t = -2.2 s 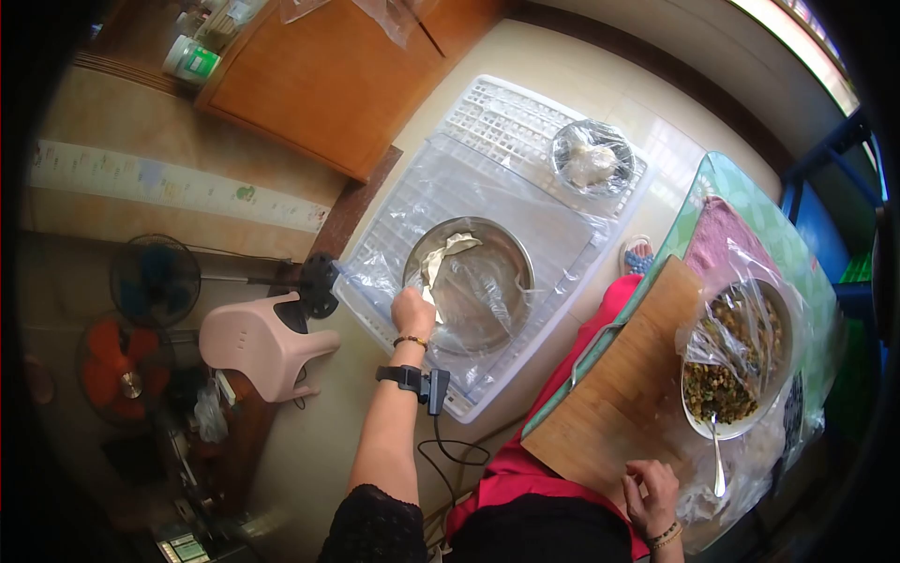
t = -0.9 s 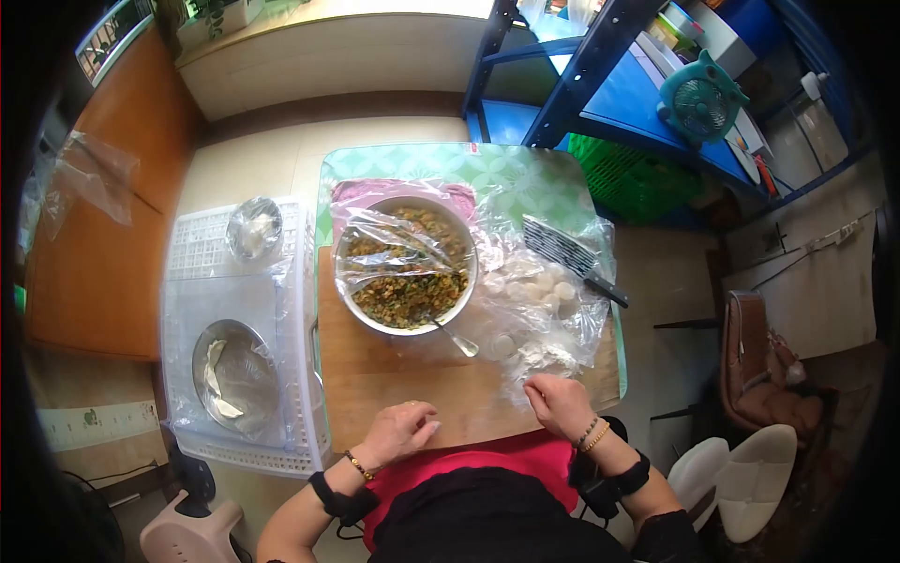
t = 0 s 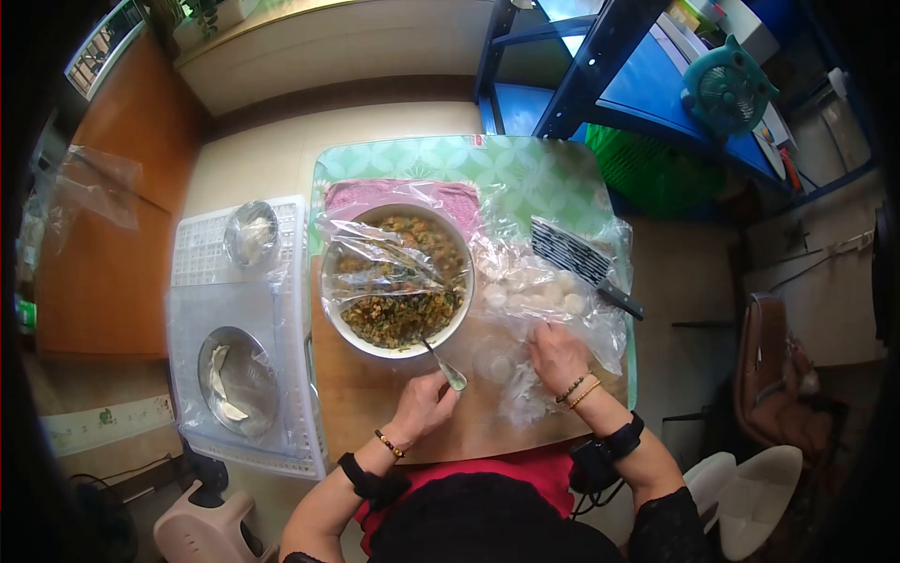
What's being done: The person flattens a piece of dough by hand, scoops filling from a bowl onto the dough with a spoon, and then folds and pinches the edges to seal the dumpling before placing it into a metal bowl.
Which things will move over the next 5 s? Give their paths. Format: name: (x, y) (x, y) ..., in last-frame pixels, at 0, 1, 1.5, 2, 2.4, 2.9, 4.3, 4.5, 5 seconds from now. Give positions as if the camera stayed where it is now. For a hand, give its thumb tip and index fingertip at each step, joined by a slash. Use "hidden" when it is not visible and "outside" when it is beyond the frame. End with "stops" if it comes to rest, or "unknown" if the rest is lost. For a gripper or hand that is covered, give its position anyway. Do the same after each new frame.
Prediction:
clear plastic cup: (492, 360) (492, 361) (564, 380) (578, 441) (550, 432) (545, 434) hidden (545, 433) (545, 433)
piece of dough: hidden hidden (509, 402) (510, 405) (501, 406) (506, 380) (496, 408) (503, 413) (496, 415)
left hand: (459, 386)/(458, 379) (507, 408)/(495, 386) (510, 417)/(510, 391) (507, 415)/(509, 395) (505, 413)/(501, 397) (514, 380)/(510, 367) (500, 414)/(497, 399) (501, 420)/(503, 407) (505, 424)/(510, 410)
right hand: (534, 344)/(540, 339) (491, 381)/(495, 345) (602, 372)/(567, 374) (610, 448)/(563, 426) (565, 432)/(536, 418) (560, 426)/(532, 416) unknown

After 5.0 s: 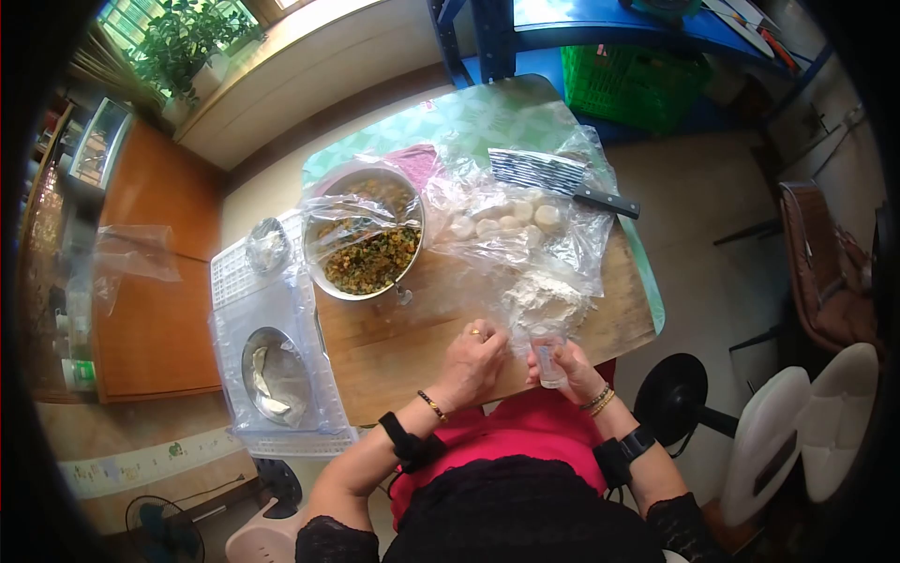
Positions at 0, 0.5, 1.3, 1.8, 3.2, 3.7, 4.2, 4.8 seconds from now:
clear plastic cup: (548, 360) (549, 361) (549, 359) (550, 360) (529, 355) (530, 354) (530, 356) (528, 362)
piece of dough: (488, 348) (481, 351) (473, 351) (472, 350) (460, 345) hidden hidden hidden
left hand: (503, 357)/(502, 340) (485, 363)/(478, 337) (480, 367)/(476, 342) (477, 361)/(474, 339) (465, 355)/(461, 333) (496, 358)/(479, 305) (488, 337)/(470, 293) (489, 310)/(462, 276)
right hand: (556, 348)/(532, 342) (555, 348)/(533, 341) (559, 348)/(533, 342) (559, 348)/(535, 341) (533, 342)/(514, 341) (537, 345)/(517, 340) (536, 348)/(514, 333) (528, 355)/(514, 329)

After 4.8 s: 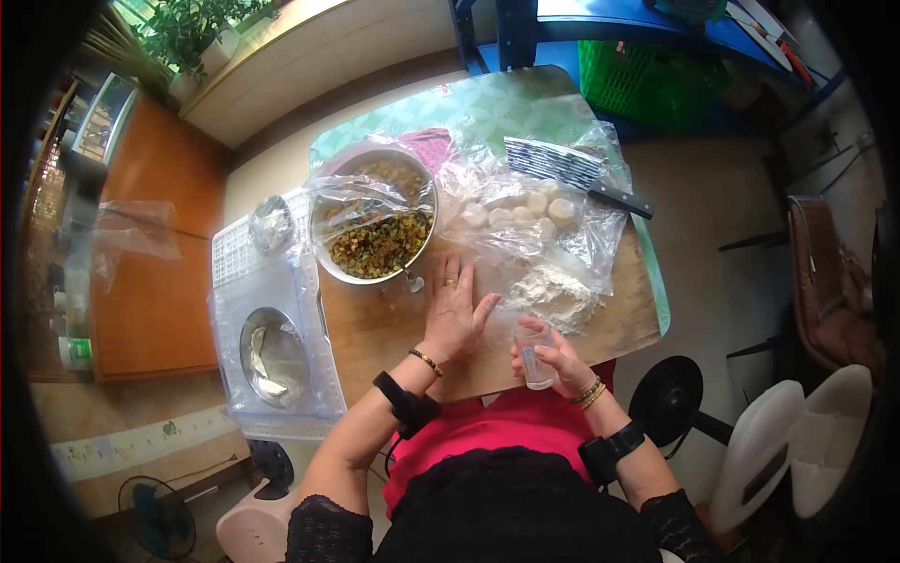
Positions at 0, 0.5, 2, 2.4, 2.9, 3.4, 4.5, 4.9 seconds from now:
clear plastic cup: (534, 356) (531, 355) (471, 334) (470, 328) (462, 333) (475, 312) (478, 298) (479, 293)
piece of dough: hidden hidden (466, 342) (461, 341) (455, 340) (464, 330) (437, 334) (457, 323)
left hand: (497, 301)/(471, 265) (506, 308)/(474, 265) (460, 349)/(457, 327) (464, 363)/(443, 340) (440, 364)/(436, 349) (490, 406)/(485, 360) (471, 401)/(451, 355) (475, 379)/(452, 336)
right hand: (536, 349)/(521, 322) (531, 348)/(517, 322) (466, 337)/(465, 287) (455, 327)/(462, 276) (457, 348)/(453, 302) (470, 328)/(472, 278) (436, 340)/(430, 294) (462, 297)/(477, 246)

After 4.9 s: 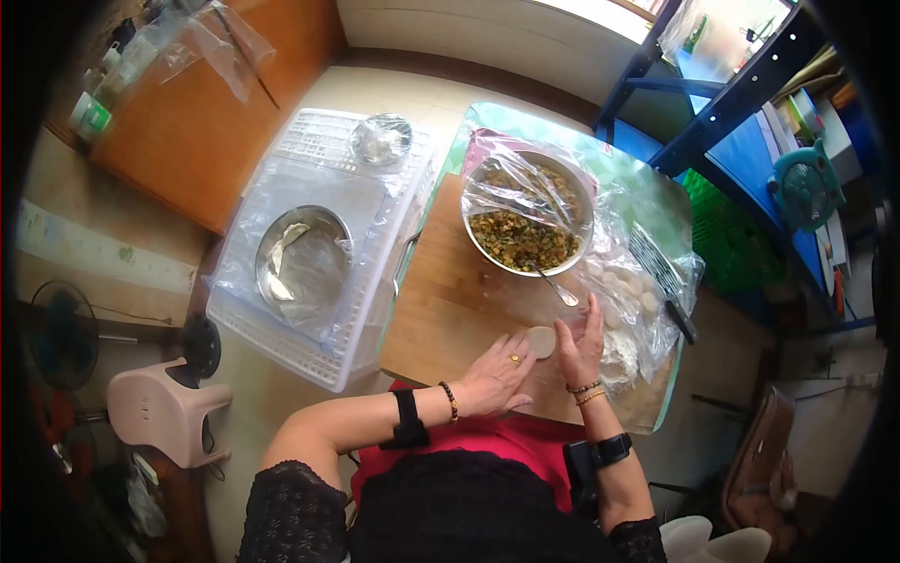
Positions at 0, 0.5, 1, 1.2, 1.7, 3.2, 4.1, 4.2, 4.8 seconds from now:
clear plastic cup: (574, 329) (571, 332) (572, 321) (548, 351) hidden (556, 337) (552, 317) (555, 322) (569, 345)
piece of dough: (540, 342) (548, 346) (543, 344) (536, 343) (523, 342) (528, 348) (518, 347) (515, 345) (530, 352)
left hand: (527, 396)/(529, 351) (539, 417)/(549, 376) (534, 414)/(546, 371) (526, 417)/(536, 373) (515, 417)/(521, 371) (526, 421)/(534, 377) (512, 421)/(517, 378) (509, 422)/(512, 379) (523, 414)/(532, 370)
right hand: (558, 325)/(594, 293) (554, 334)/(587, 299) (553, 324)/(585, 288) (538, 346)/(565, 308) (519, 354)/(537, 316) (545, 345)/(565, 305) (536, 330)/(559, 295) (516, 353)/(533, 315) (553, 350)/(587, 312)

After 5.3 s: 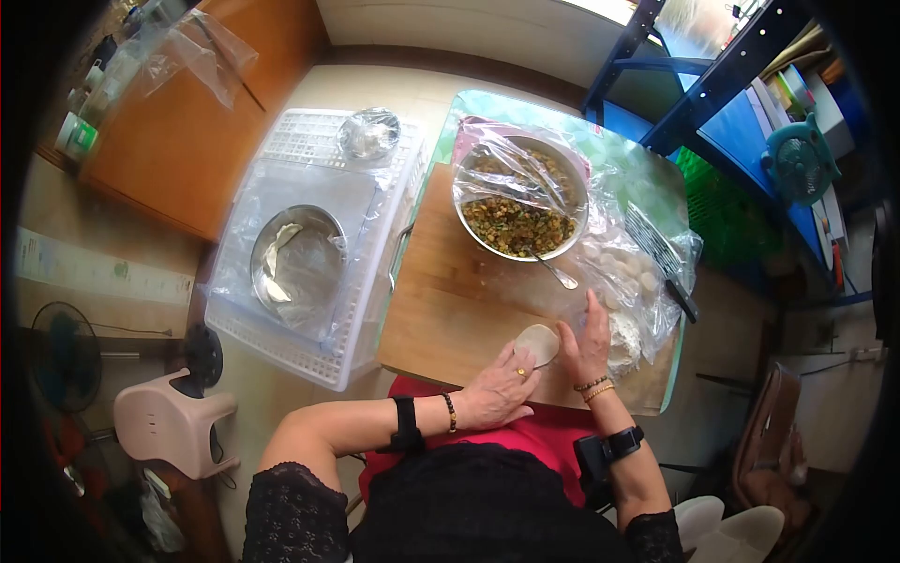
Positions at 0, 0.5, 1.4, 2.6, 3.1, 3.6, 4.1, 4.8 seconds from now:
clear plastic cup: (577, 322) (566, 320) (549, 341) (574, 310) (563, 344) (548, 343) (556, 326) (574, 313)
piece of dough: (536, 345) (527, 344) (538, 339) (516, 329) (544, 347) (538, 342) (534, 344) (519, 335)
left hand: (526, 413)/(537, 374) (524, 409)/(532, 367) (524, 417)/(535, 377) (523, 387)/(521, 344) (532, 419)/(544, 382) (528, 418)/(538, 379) (522, 416)/(533, 377) (524, 398)/(527, 352)
right hand: (553, 326)/(589, 290) (547, 329)/(578, 289) (536, 341)/(565, 305) (558, 311)/(589, 275) (551, 342)/(584, 308) (537, 342)/(560, 305) (541, 331)/(572, 293) (562, 320)/(590, 281)

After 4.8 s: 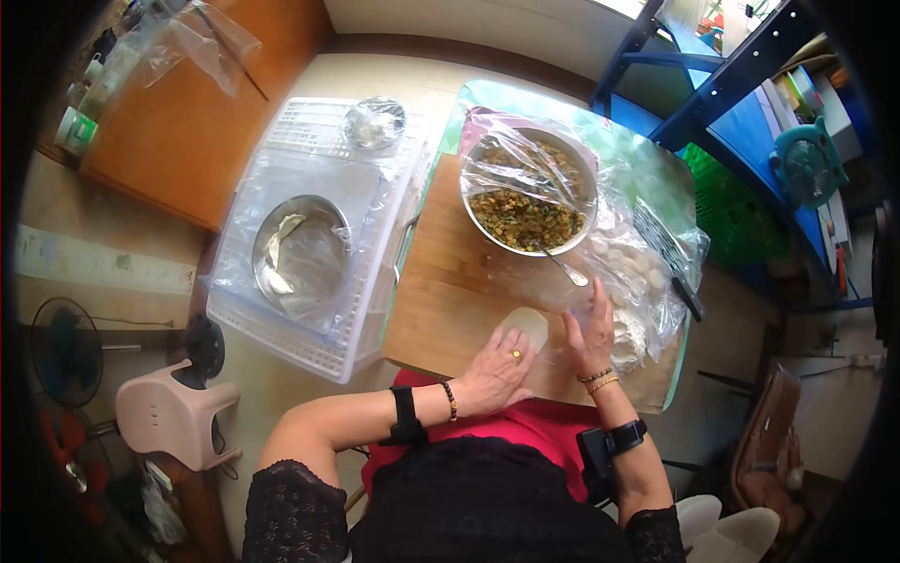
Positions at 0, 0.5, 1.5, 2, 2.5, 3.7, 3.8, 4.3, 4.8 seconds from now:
clear plastic cup: (581, 310) (581, 321) (560, 303) (556, 341) (546, 338) (552, 359) (554, 352) (558, 348) (600, 336)
piece of dough: (525, 331) (544, 342) (525, 331) (544, 336) (533, 332) (544, 351) (546, 348) (541, 339) (533, 344)
left hand: (528, 394)/(533, 348) (529, 415)/(542, 377) (518, 402)/(525, 357) (530, 410)/(542, 372) (525, 411)/(537, 372) (530, 418)/(544, 392) (527, 415)/(539, 391) (528, 409)/(543, 379) (530, 400)/(541, 370)
right hand: (569, 316)/(598, 278) (561, 323)/(599, 289) (546, 304)/(575, 269) (543, 343)/(574, 306) (536, 343)/(564, 306) (549, 370)/(559, 334) (542, 358)/(563, 323) (545, 346)/(573, 308) (593, 340)/(622, 303)

